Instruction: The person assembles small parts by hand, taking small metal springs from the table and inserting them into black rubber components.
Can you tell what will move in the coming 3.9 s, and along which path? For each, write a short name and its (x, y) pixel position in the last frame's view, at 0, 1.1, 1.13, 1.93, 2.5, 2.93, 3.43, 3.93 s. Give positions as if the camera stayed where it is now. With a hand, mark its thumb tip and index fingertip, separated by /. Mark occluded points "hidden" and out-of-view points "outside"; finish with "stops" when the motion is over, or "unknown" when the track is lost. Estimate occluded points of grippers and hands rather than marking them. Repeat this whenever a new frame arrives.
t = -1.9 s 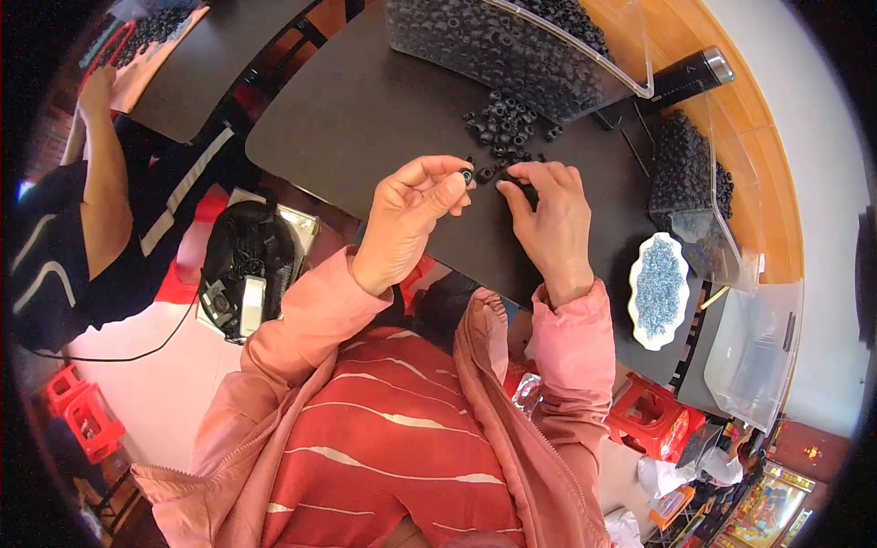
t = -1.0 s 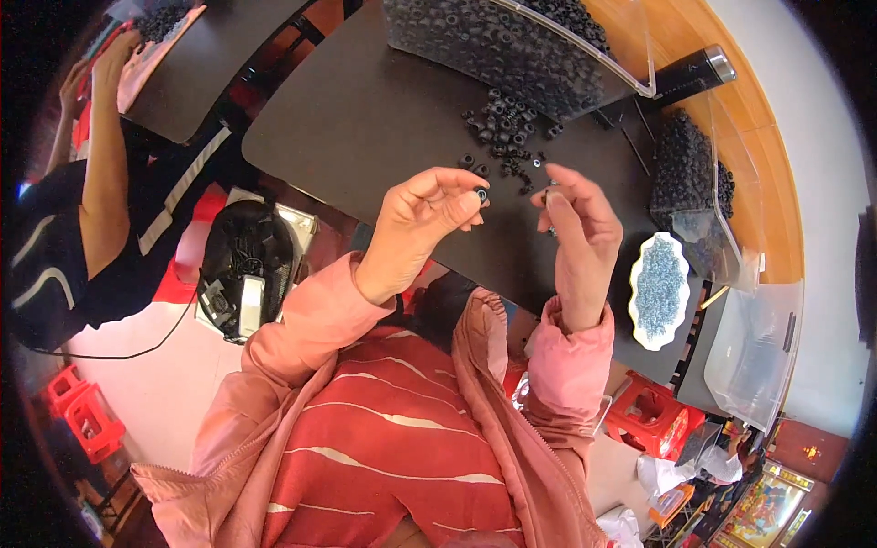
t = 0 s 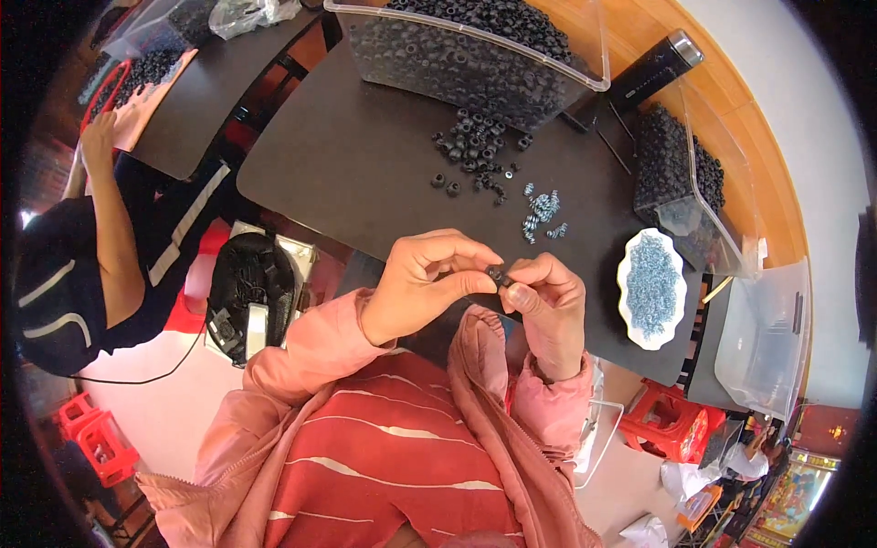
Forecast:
black rubber ring component: (495, 274) (493, 296) (493, 296) (486, 312) (487, 311) (492, 292) hidden hidden
small black cap: (506, 281) (502, 303) (502, 303) (494, 317) (494, 315) (500, 290) hidden hidden
left hand: (487, 283)/(494, 262) (482, 304)/(491, 285) (482, 305)/(491, 286) (478, 322)/(489, 300) (484, 324)/(493, 304) (485, 308)/(488, 280) (476, 280)/(480, 259) (458, 253)/(461, 252)
right hand: (509, 292)/(513, 284) (506, 313)/(512, 308) (505, 312)/(511, 307) (495, 323)/(483, 299) (503, 320)/(479, 304) (540, 287)/(506, 277) (653, 204)/(649, 194) (552, 193)/(548, 181)

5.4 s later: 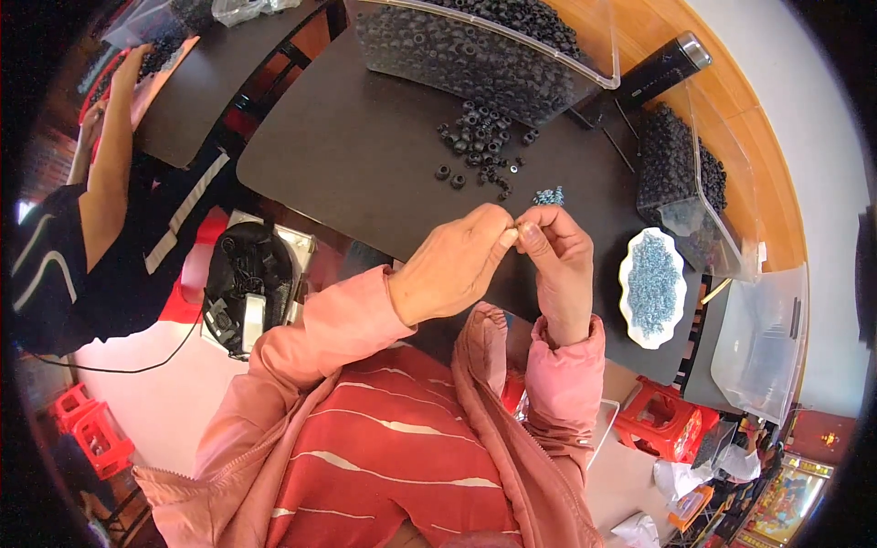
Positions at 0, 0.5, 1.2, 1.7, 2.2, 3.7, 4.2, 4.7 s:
black rubber ring component: (458, 181) (458, 181) (458, 181) (458, 181) (459, 185) (475, 267) (477, 274) hidden
small metal spring: (514, 226) (505, 237) (484, 229) (503, 231) (503, 232) (481, 266) (477, 274) hidden
small metal spring: (519, 227) (539, 219) (523, 218) (512, 218) stops
left hand: (511, 237)/(499, 238) (497, 228)/(478, 252) (476, 225)/(466, 251) (468, 201)/(463, 184) (460, 191)/(462, 181) (454, 251)/(475, 256) (466, 258)/(483, 268) (480, 277)/(488, 275)
right hand: (521, 229)/(520, 228) (533, 227)/(534, 218) (505, 231)/(506, 223) (511, 238)/(511, 234) (513, 238)/(512, 236) (487, 276)/(496, 266) (481, 285)/(495, 274) (483, 294)/(496, 279)

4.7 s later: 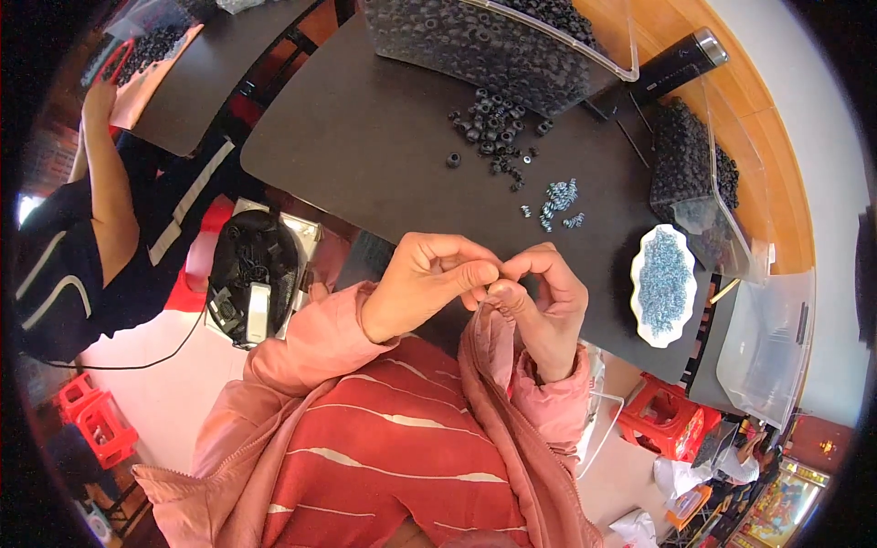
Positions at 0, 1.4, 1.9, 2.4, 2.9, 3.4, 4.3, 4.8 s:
black rubber ring component: hidden (465, 256) (473, 256) (486, 270) (489, 287) (487, 297) (486, 320) (484, 344)
small black cap: hidden hidden (526, 212) (504, 275) (497, 292) (497, 299) (496, 326) (489, 346)
left hand: (490, 271)/(498, 270) (454, 251)/(472, 249) (460, 254)/(477, 246) (477, 276)/(490, 258) (475, 287)/(491, 273) (476, 304)/(483, 284) (485, 333)/(487, 305) (490, 360)/(492, 333)
right hand: (492, 289)/(506, 274) (508, 173)/(508, 161) (540, 213)/(527, 202) (517, 279)/(512, 270) (502, 305)/(509, 287) (498, 311)/(505, 293) (502, 338)/(485, 305) (499, 355)/(475, 332)

